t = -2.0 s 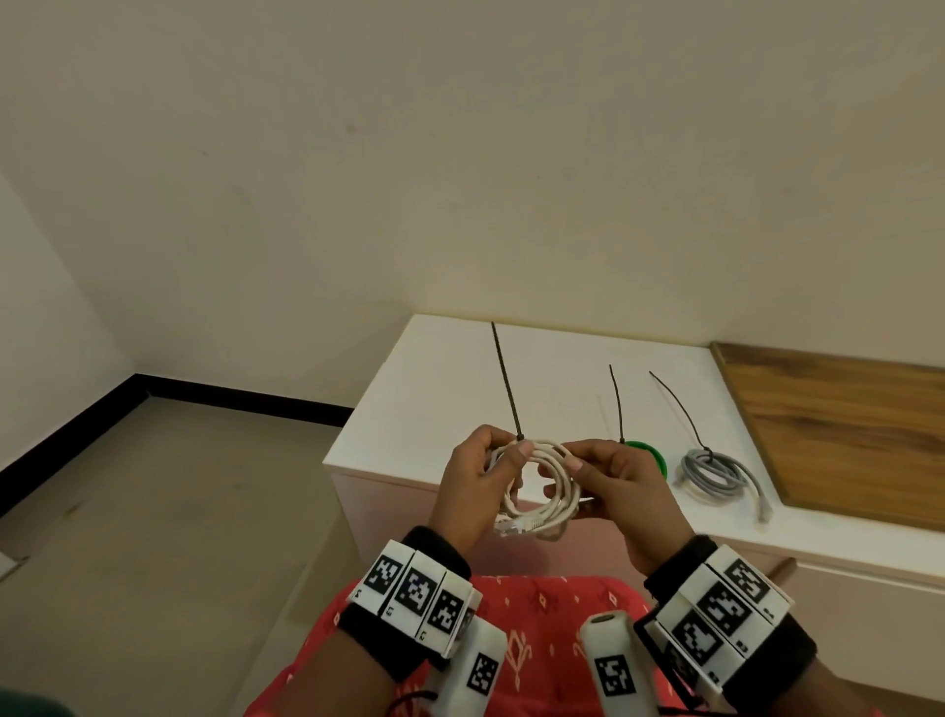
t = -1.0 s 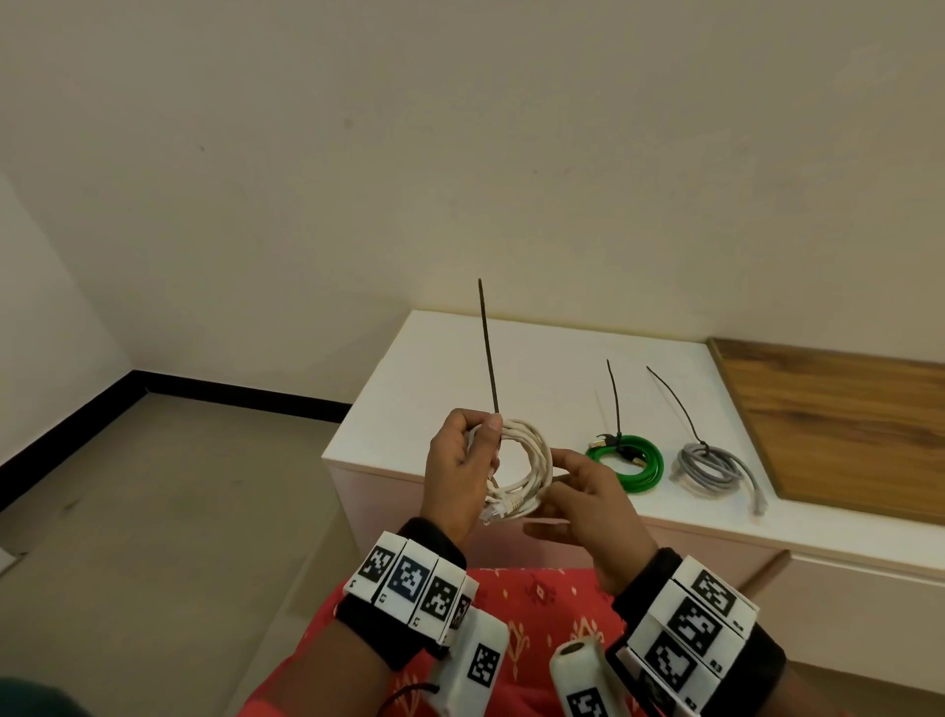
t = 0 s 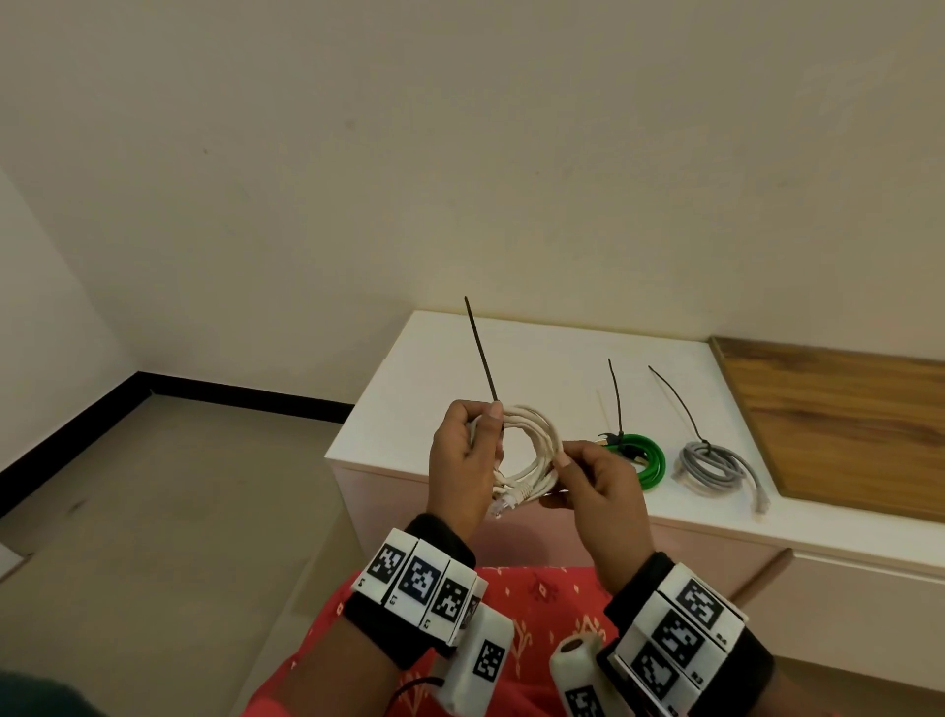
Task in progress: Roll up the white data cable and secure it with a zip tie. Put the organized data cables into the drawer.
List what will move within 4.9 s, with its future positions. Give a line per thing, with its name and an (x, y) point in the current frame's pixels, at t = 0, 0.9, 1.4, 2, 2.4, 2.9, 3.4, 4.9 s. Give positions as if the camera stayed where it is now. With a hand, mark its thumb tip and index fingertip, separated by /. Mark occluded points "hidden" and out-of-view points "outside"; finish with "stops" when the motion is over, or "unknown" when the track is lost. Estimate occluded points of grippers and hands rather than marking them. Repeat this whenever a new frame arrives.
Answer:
coiled white cable with zip tie: (524, 455) (537, 462) (516, 453) (517, 451) (518, 435) stops
white cabinet drawer: (534, 545) (534, 545) (534, 545) (534, 545) (534, 545) (534, 545) (534, 545) (508, 587)
left hand: (493, 404)/(504, 418) (502, 407)/(512, 423) (482, 400)/(501, 416) (506, 429)/(491, 414) (494, 416)/(496, 406) (486, 421)/(492, 412) (408, 496)/(411, 465) (329, 524)/(294, 535)
right hand: (555, 451)/(535, 451) (564, 457)/(556, 449) (564, 427)/(530, 445) (548, 455)/(543, 438) (549, 447)/(543, 430) (567, 463)/(561, 453) (583, 532)/(579, 510) (620, 609)/(618, 607)

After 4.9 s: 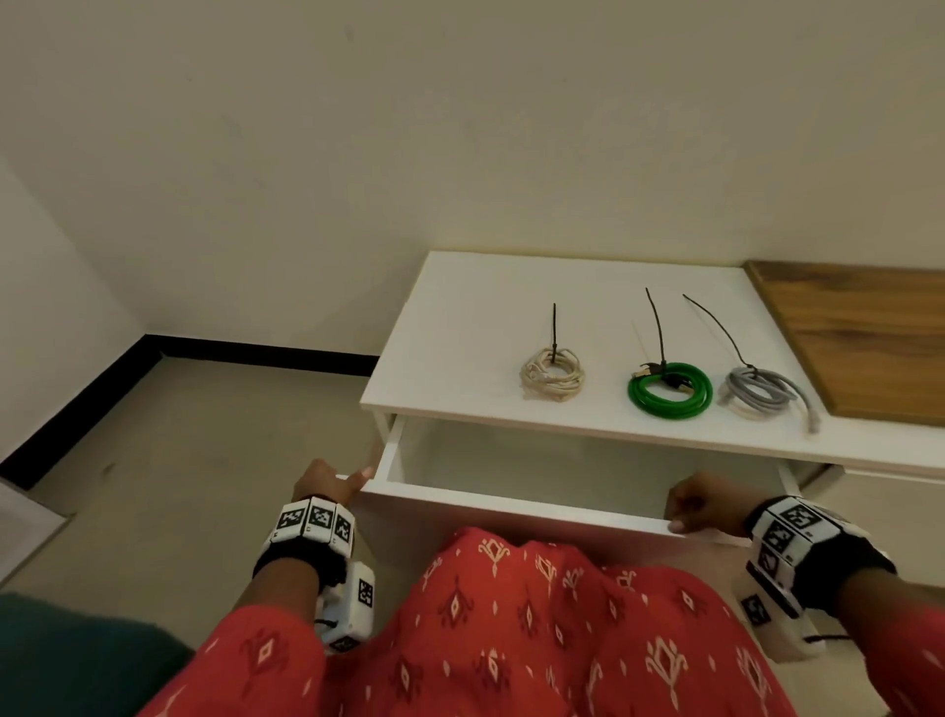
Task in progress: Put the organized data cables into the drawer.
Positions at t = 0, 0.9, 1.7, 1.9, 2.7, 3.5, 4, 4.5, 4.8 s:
coiled white cable with zip tie: (552, 373) (552, 373) (565, 384) (574, 394) (505, 466) (482, 498) (470, 512) hidden hidden
coiled green cable with zip tie: (670, 389) (670, 389) (664, 402) (647, 428) (588, 509) (545, 506) (535, 519) (546, 520) (546, 520)
white cabinet drawer: (558, 517) (578, 519) stops
left hand: (371, 468)/(337, 480) (461, 375)/(446, 379) (544, 385)/(539, 378) (563, 376)/(541, 387) (508, 440)/(507, 427) (467, 491)/(465, 476) (458, 496)/(452, 488) (499, 482)/(491, 464) (550, 490)/(534, 473)
right hand: (672, 531)/(674, 530) (688, 461)/(686, 462) (672, 385)/(664, 373) (649, 412)/(640, 397) (581, 487)/(567, 468) (546, 498)/(545, 477) (537, 515)/(542, 497) (557, 505)/(552, 483) (582, 492)/(565, 471)

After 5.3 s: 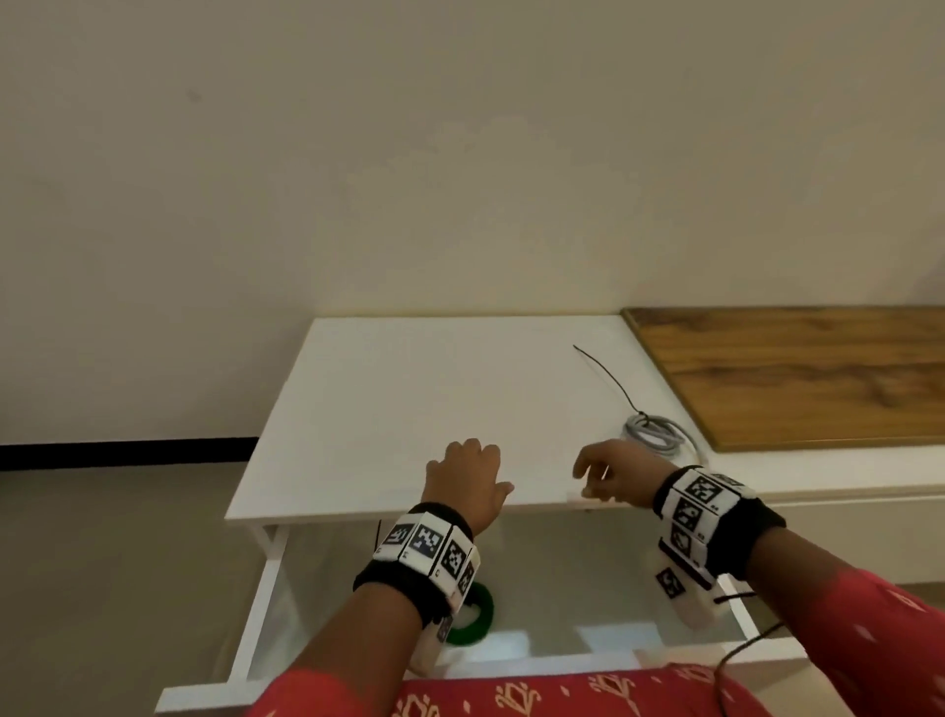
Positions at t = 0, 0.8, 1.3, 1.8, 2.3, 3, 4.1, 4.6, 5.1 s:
coiled grey cable with zip tie: (656, 435) (635, 444) (549, 579) (526, 588) (516, 594) (537, 611) (537, 611) hidden hidden
white cabinet drawer: (517, 614) (517, 614) (517, 614) (517, 614) (517, 614) (517, 614) (509, 619) (497, 561) (491, 554)
left hand: (509, 474)/(494, 456) (529, 498)/(516, 487) (491, 564)/(469, 548) (492, 567)/(475, 539) (507, 565)/(490, 535) (440, 433)/(430, 421) (412, 637)/(380, 522) (420, 532)/(393, 500) (398, 583)/(392, 506)
right hand: (583, 493)/(576, 482) (613, 466)/(616, 425) (541, 619)/(512, 559) (514, 618)/(507, 568) (509, 626)/(505, 564) (550, 562)/(547, 541) (554, 632)/(546, 533) (539, 520)/(547, 495) (541, 568)/(540, 492)

